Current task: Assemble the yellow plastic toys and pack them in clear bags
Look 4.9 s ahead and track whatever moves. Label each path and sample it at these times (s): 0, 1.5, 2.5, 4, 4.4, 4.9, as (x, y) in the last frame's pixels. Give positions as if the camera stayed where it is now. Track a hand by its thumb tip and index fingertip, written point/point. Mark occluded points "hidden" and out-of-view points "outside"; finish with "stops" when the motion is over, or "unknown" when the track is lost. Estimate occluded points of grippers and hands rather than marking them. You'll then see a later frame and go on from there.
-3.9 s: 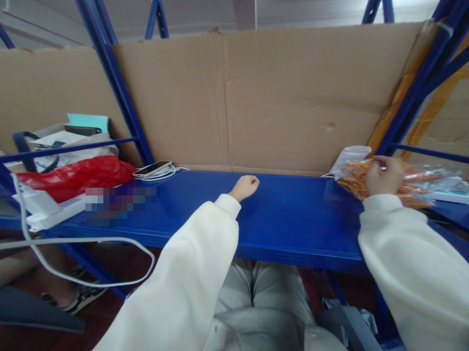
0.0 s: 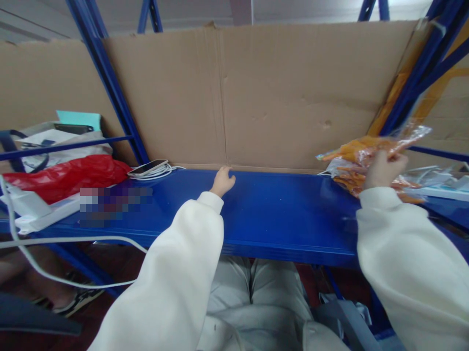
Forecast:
left hand: (232, 176)/(234, 169) (251, 192)/(254, 180) (247, 182)/(248, 180) (238, 187)/(242, 185) (238, 175)/(241, 175) (241, 170)/(243, 172)

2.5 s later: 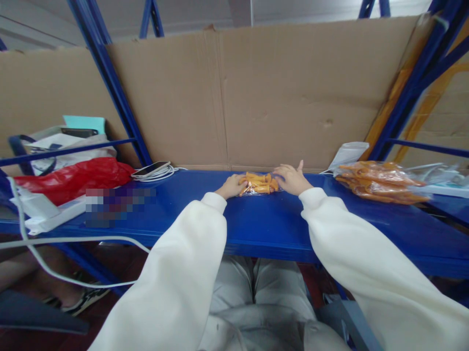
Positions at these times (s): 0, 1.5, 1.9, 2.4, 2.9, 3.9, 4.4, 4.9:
clear plastic bag with colorful header: (259, 182) (264, 183) (264, 181) (260, 178) (261, 176) (271, 161) (267, 155) (267, 155)
bunch of yellow toy parts: (259, 182) (259, 185) (261, 181) (260, 179) (261, 178) (272, 166) (267, 162) (266, 167)
left hand: (248, 183)/(249, 180) (240, 188)/(243, 185) (240, 175)/(242, 176) (242, 170)/(244, 172) (245, 176)/(246, 173) (255, 146)/(256, 150) (251, 135)/(254, 140) (259, 135)/(253, 135)
right hand: (276, 178)/(267, 175) (274, 189)/(256, 182) (263, 197)/(256, 173) (262, 178)/(257, 171) (273, 169)/(269, 174) (281, 139)/(282, 143) (280, 134)/(282, 139) (281, 126)/(279, 132)

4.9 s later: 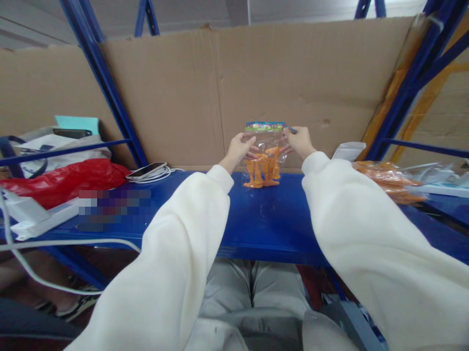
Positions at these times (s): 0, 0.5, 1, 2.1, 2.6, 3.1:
clear plastic bag with colorful header: (265, 155) (269, 159) (268, 163) (264, 124) (237, 162) (229, 179)
yellow T-shaped toy plunger: hidden hidden hidden (261, 188) (261, 188) (279, 193)
bunch of yellow toy parts: (264, 168) (264, 172) (266, 169) (263, 177) (267, 176) (272, 180)
left hand: (257, 136)/(251, 135) (259, 152)/(256, 158) (253, 163)/(256, 166) (235, 120)/(239, 124) (219, 161)/(223, 162) (221, 184)/(221, 173)
right hand: (279, 126)/(277, 132) (278, 144)/(279, 146) (276, 161)/(275, 162) (281, 131)/(291, 118) (271, 177)/(268, 176) (280, 177)/(279, 177)

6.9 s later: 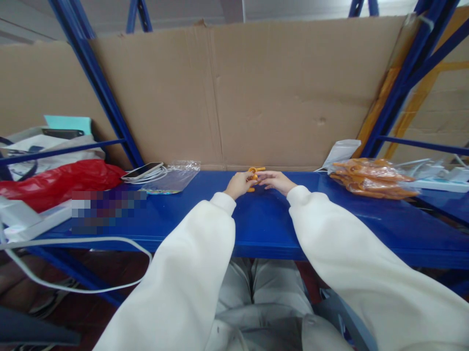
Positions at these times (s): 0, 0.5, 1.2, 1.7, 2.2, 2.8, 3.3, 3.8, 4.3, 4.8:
yellow plastic toy tube: hidden (268, 173) (261, 169) (260, 171) (262, 170) (263, 170) (264, 170) (268, 172) (285, 180) (289, 177)
yellow T-shaped toy plunger: hidden (255, 173) (245, 168) (244, 170) (245, 170) (246, 169) (246, 169) (249, 173) stops
left hand: (254, 181)/(255, 181) (257, 172)/(259, 171) (241, 172)/(245, 166) (241, 174)/(243, 168) (243, 174)/(245, 168) (243, 174)/(246, 168) (243, 174)/(246, 168) (247, 177)/(247, 172) (243, 176)/(242, 173) (244, 177)/(243, 173)
right hand: (261, 183)/(251, 174) (270, 175)/(265, 171) (261, 169)/(261, 166) (261, 174)/(263, 167) (266, 164)/(266, 169) (264, 171)/(268, 165) (263, 171)/(268, 167) (273, 178)/(269, 169) (286, 183)/(286, 175) (286, 181)/(291, 182)

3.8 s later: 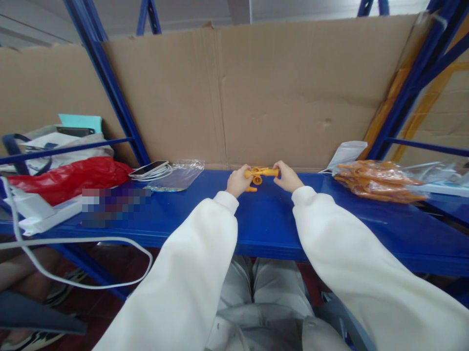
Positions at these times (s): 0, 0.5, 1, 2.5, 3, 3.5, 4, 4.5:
yellow plastic toy tube: (271, 173) (288, 180) (293, 177) (284, 170) (277, 169) stops
right hand: (277, 178)/(273, 170) (290, 184)/(289, 176) (289, 182)/(294, 182) (277, 179)/(278, 174) (272, 175)/(273, 172) (272, 175)/(273, 172) (274, 176)/(274, 174) (252, 170)/(262, 180)

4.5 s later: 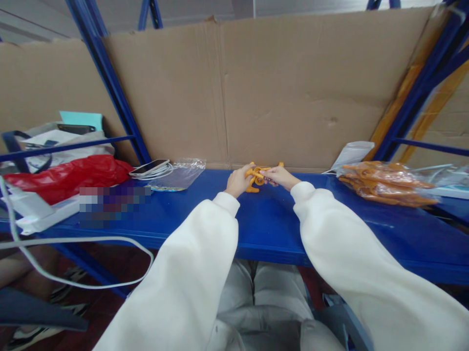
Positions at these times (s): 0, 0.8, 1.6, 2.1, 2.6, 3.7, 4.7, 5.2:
yellow T-shaped toy plunger: (255, 173) (272, 163) (212, 171) (215, 170) (214, 170) (211, 171) (207, 170) (208, 170)
left hand: (251, 176)/(256, 166) (266, 183)/(262, 189) (206, 177)/(203, 177) (208, 176)/(206, 174) (207, 180)/(202, 177) (206, 180)/(206, 177) (206, 176)/(206, 173) (208, 182)/(209, 175)
right hand: (255, 170)/(264, 180) (260, 171)/(267, 178) (261, 190)/(256, 188) (261, 190)/(257, 190) (262, 190)/(257, 191) (262, 191)/(256, 191) (251, 195)/(244, 188) (252, 187)/(246, 187)

